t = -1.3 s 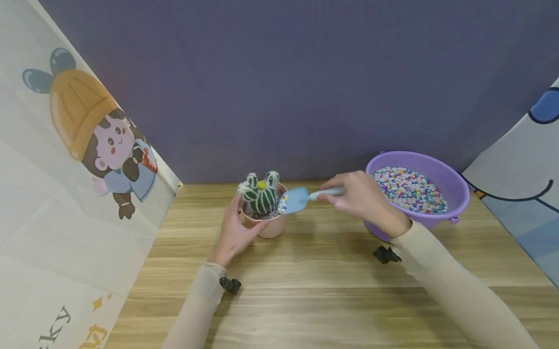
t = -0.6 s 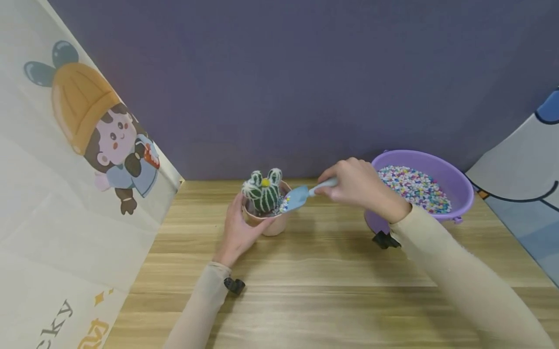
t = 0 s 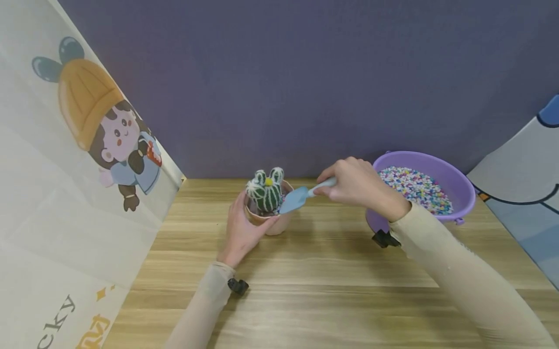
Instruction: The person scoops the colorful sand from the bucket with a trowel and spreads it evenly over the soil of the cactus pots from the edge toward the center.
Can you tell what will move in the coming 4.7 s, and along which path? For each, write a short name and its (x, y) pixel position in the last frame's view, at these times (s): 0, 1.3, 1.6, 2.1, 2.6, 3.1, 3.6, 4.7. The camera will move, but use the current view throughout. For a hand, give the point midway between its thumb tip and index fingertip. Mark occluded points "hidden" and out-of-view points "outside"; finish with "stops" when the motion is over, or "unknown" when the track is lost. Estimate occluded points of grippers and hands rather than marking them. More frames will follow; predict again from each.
light blue plastic trowel: (304, 195) (322, 191) (332, 194) (344, 193) (356, 189) (373, 189) (392, 188) (423, 186)
left hand: (265, 202) (253, 197) (249, 195) (255, 198) (286, 209) (319, 216) (342, 213) (378, 194)
right hand: (319, 190) (344, 188) (355, 192) (368, 192) (385, 188) (404, 188) (426, 189) (457, 191)

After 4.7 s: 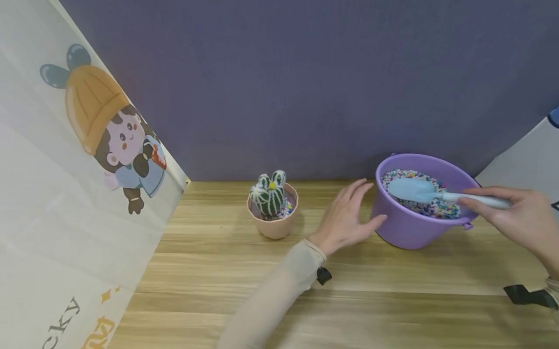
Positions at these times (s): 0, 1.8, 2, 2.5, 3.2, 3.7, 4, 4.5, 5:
light blue plastic trowel: (431, 193) (459, 202) (440, 198) (439, 196) (456, 198) (451, 194) (447, 192) (441, 192) (429, 194)
left hand: (383, 201) (400, 195) stops
right hand: (468, 199) (493, 198) (474, 197) (475, 198) (506, 195) (497, 192) (491, 191) (480, 197) (467, 197)

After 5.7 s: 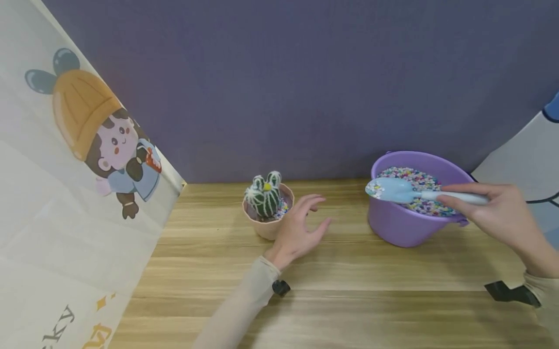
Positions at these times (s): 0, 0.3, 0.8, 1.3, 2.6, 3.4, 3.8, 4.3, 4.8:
light blue plastic trowel: (410, 193) (403, 195) (392, 199) (379, 200) (336, 204) (313, 209) (310, 207) stops
left hand: (331, 211) (313, 214) (285, 221) (261, 219) (259, 208) (264, 211) stops
right hand: (447, 195) (439, 196) (429, 199) (415, 201) (364, 203) (335, 206) (329, 204) (322, 202) (323, 203)

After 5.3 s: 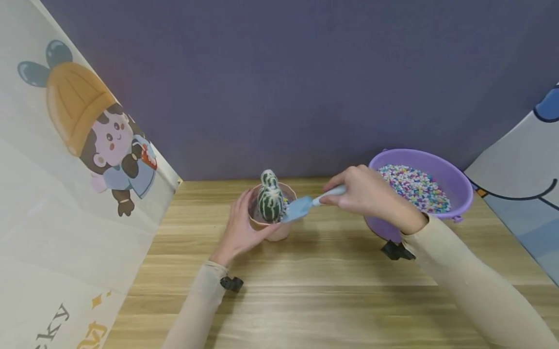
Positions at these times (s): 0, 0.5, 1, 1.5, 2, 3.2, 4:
light blue plastic trowel: (309, 204) (312, 204) (320, 204) (321, 208) (333, 207) (397, 192) (430, 191)
left hand: (267, 208) (266, 209) (269, 208) (269, 205) (270, 203) (293, 209) (346, 219)
right hand: (324, 199) (328, 201) (340, 201) (342, 209) (357, 208) (431, 195) (466, 196)

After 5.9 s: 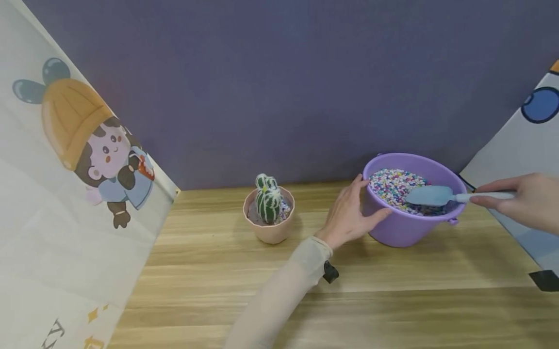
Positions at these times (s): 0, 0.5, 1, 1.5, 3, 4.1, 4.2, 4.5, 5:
light blue plastic trowel: (448, 197) (416, 191) (420, 190) (426, 188) (435, 194) (421, 192) (416, 193) (402, 198) (384, 201)
left hand: (383, 193) (384, 193) (382, 192) (384, 193) (384, 194) (367, 213) (364, 215) (359, 215) (341, 217)
right hand: (489, 194) (443, 192) (449, 193) (460, 194) (472, 199) (458, 198) (452, 199) (437, 203) (420, 205)

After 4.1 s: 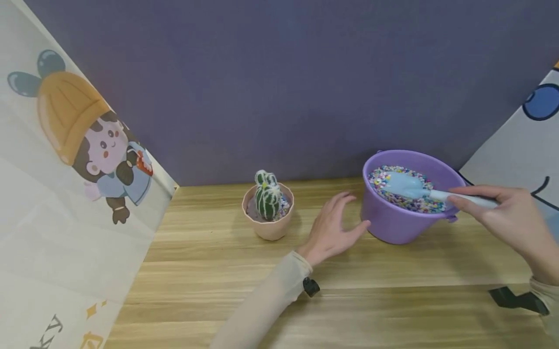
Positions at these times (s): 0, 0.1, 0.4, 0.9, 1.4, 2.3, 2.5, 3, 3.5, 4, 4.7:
light blue plastic trowel: (420, 190) (415, 191) (401, 195) (383, 199) (370, 207) (345, 216) (340, 216) (327, 216) (316, 215) (309, 212) (309, 209)
left hand: (366, 210) (363, 212) (358, 212) (341, 214) (320, 218) (276, 220) (269, 218) (252, 204) (259, 205) stops
right hand: (456, 196) (450, 197) (435, 201) (419, 202) (404, 211) (375, 220) (369, 220) (355, 219) (341, 216) (331, 211) (328, 206)

